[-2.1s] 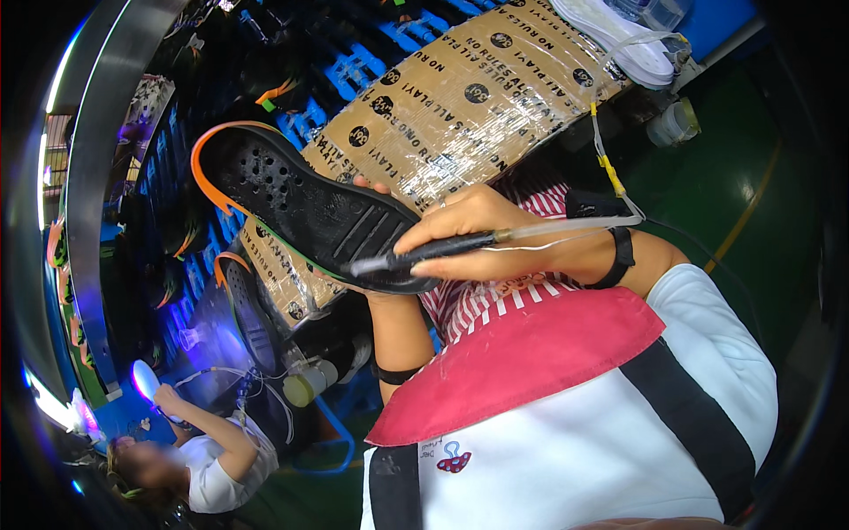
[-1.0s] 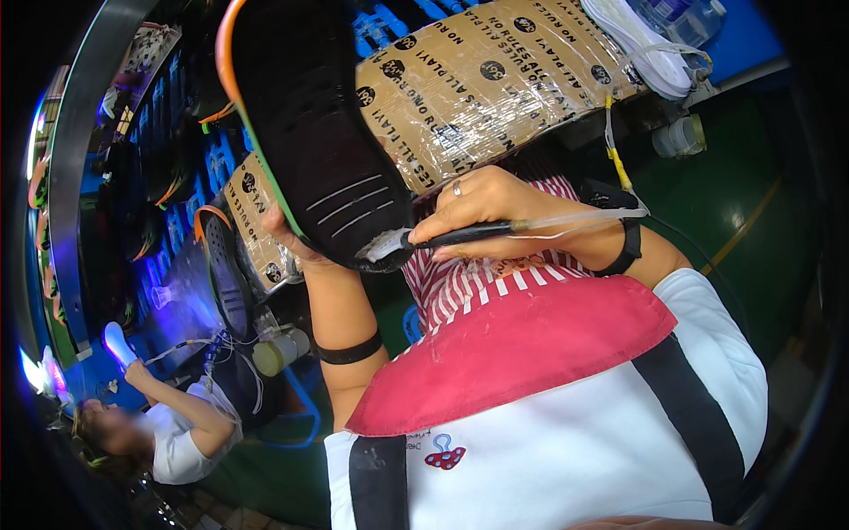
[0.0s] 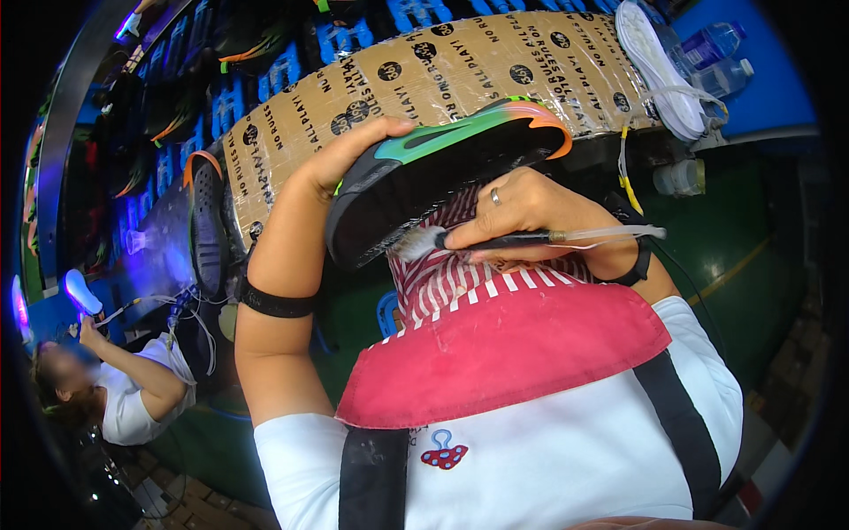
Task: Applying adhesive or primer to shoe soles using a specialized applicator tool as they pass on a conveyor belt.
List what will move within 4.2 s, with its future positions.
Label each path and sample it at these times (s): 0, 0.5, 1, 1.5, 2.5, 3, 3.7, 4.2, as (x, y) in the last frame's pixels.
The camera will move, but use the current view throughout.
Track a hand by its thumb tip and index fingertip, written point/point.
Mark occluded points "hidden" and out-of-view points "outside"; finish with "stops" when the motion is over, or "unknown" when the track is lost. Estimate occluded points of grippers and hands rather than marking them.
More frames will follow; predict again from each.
black glue brush with feed tube: (488, 241) (480, 196) (537, 133) (568, 112) (626, 120) (576, 102) (544, 80) (571, 96)
black sole with orange-green trim: (438, 172) (433, 163) (436, 167) (417, 124) hidden hidden hidden hidden
left hand: (407, 117)/(417, 137) (384, 125)/(410, 139) (375, 153)/(421, 145) (356, 174)/(418, 140) unknown
right hand: (477, 259)/(460, 250) (467, 217)/(454, 195) (516, 137)/(513, 123) (558, 119)/(551, 98) (620, 122)/(610, 109) (578, 103)/(572, 93) (543, 79)/(536, 70) (575, 98)/(565, 85)

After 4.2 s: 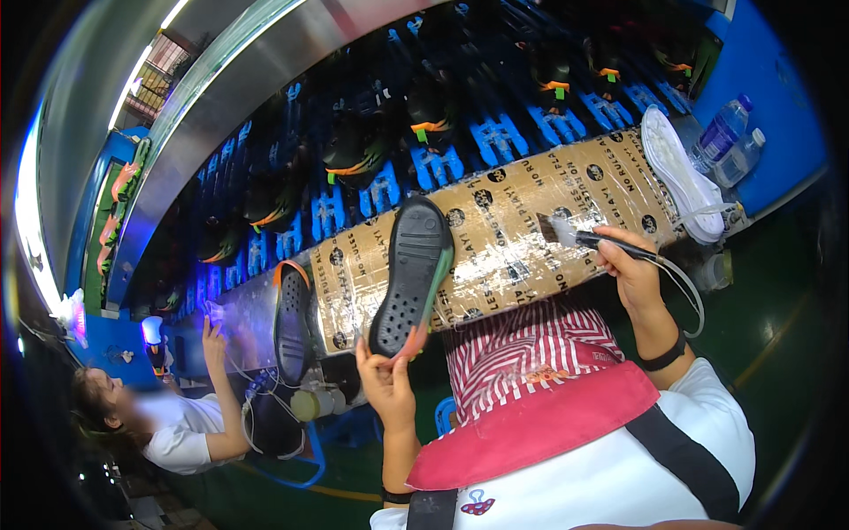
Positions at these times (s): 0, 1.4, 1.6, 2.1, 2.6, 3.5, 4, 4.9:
black glue brush with feed tube: (600, 241) (516, 323) (519, 350) (522, 331) (518, 356) (525, 351) (528, 375) (522, 357)
black sole with orange-green trim: (413, 281) (493, 277) (481, 282) (474, 277) (452, 263) (398, 265) (404, 251) (523, 291)
left hand: (398, 358)/(389, 361) (473, 316)/(507, 290) (470, 319)/(504, 295) (457, 316)/(490, 289) (439, 303)/(477, 273) (389, 307)/(439, 264) (390, 311)/(432, 265) (492, 287)/(507, 278)
right hand: (602, 244)/(595, 230) (511, 318)/(511, 301) (507, 355)/(504, 339) (518, 334)/(520, 318) (508, 358)/(505, 340) (510, 375)/(500, 353) (522, 395)/(506, 380) (520, 376)/(506, 361)

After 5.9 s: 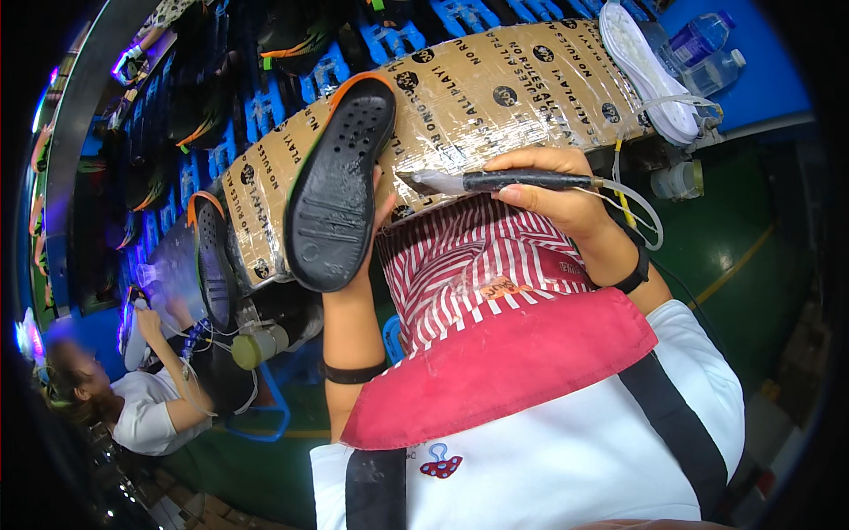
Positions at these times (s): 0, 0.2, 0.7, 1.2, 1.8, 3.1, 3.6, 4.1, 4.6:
black glue brush with feed tube: (504, 179) (504, 172) (480, 132) (451, 149) (412, 191) (435, 276) (440, 267) (455, 283) (452, 270)
black sole with orange-green trim: (340, 183) (373, 192) (409, 187) (402, 192) (402, 179) (305, 179) (303, 147) (404, 156) (438, 188)
left hand: (306, 201)/(331, 163) (322, 220)/(377, 177) (355, 218)/(429, 174) (357, 224)/(424, 175) (354, 221)/(418, 171) (282, 234)/(335, 155) (263, 227)/(332, 146) (312, 183)/(364, 153) (386, 155)/(405, 164)
right hand: (502, 195)/(487, 168) (500, 185)/(487, 161) (454, 140)/(454, 125) (423, 163)/(425, 135) (415, 190)/(411, 166) (422, 295)/(406, 271) (438, 288)/(418, 270) (454, 300)/(432, 286) (452, 286)/(434, 274)

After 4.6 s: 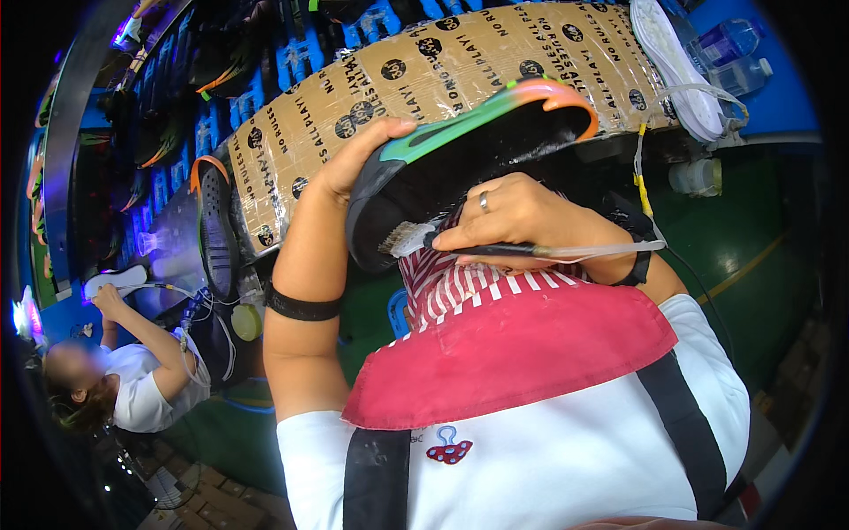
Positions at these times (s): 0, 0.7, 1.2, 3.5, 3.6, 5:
black glue brush with feed tube: (471, 246) (482, 239) (502, 145) (563, 96) (560, 95) (600, 149)
black sole with orange-green trim: (458, 159) (428, 164) (440, 170) hidden hidden hidden
left hand: (404, 121)/(424, 132) (376, 120)/(395, 133) (378, 151)/(430, 152) unknown
right hand: (470, 263)/(452, 249) (481, 252)/(466, 237) (492, 158)/(481, 141) (558, 102)/(552, 89) (555, 99)/(548, 86) (598, 162)/(588, 136)

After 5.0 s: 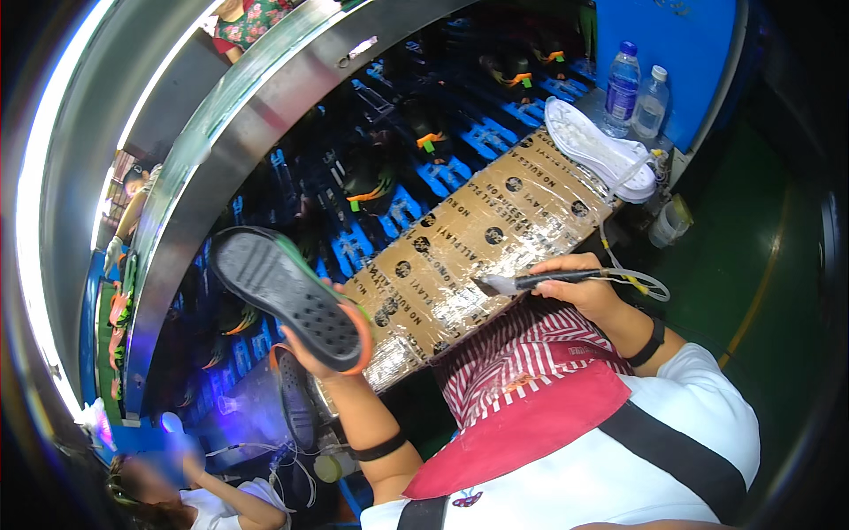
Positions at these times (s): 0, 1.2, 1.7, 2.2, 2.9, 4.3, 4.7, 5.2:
black glue brush with feed tube: (541, 278) (455, 353) (469, 355) (471, 334) (474, 365) (480, 371) (491, 381) (480, 371)
black sole with orange-green trim: (292, 294) (427, 310) (410, 308) (401, 310) (371, 324) (442, 295) (461, 309) (467, 315)
left hand: (279, 326)/(309, 281) (422, 341)/(453, 313) (405, 340)/(442, 314) (387, 343)/(415, 312) (364, 348)/(393, 310) (408, 322)/(429, 304) (434, 314)/(451, 301) (442, 312)/(459, 310)
right hand: (541, 289)/(531, 273) (456, 355)/(445, 345) (465, 359)/(455, 348) (465, 339)/(458, 323) (469, 382)/(456, 372) (489, 394)/(471, 385) (492, 392)/(475, 388) (485, 386)/(470, 377)

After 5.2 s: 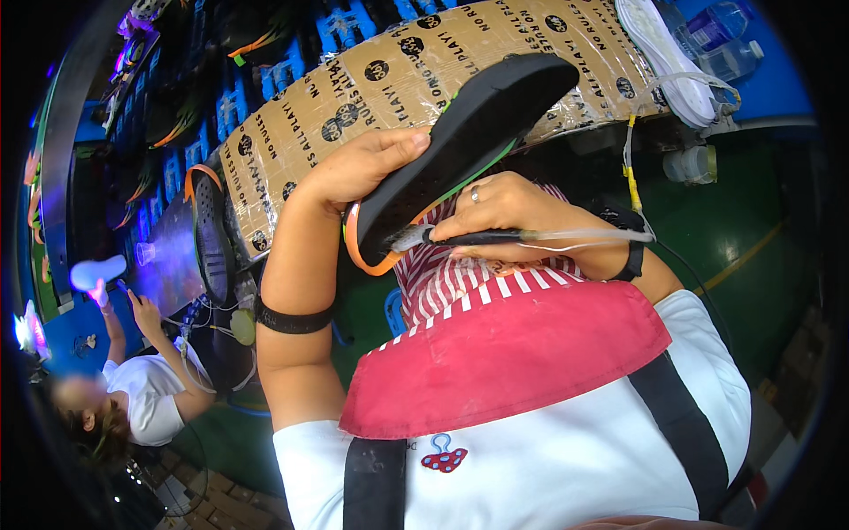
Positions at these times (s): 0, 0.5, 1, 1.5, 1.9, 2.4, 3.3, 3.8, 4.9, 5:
black glue brush with feed tube: (464, 237) (511, 143) (513, 137) (448, 100) (447, 95) (420, 151) (411, 225) (427, 202) (421, 233) (434, 243)
black sole with orange-green trim: (458, 152) (342, 155) (402, 179) (423, 164) (415, 162) (412, 161) hidden hidden (318, 142) (306, 152)
left hand: (425, 139)/(444, 144) (282, 162)/(307, 114) (346, 188)/(405, 152) (361, 184)/(419, 135) (363, 182)/(416, 135) (362, 183)/(408, 136) unknown
right hand: (466, 261)/(447, 244) (510, 163)/(493, 136) (500, 151)/(483, 127) (429, 107)/(435, 87) (427, 110)/(431, 83) (425, 156)/(428, 135) (408, 225)/(398, 203) (413, 219)/(401, 190) (414, 248)/(400, 224) (422, 264)/(405, 242)

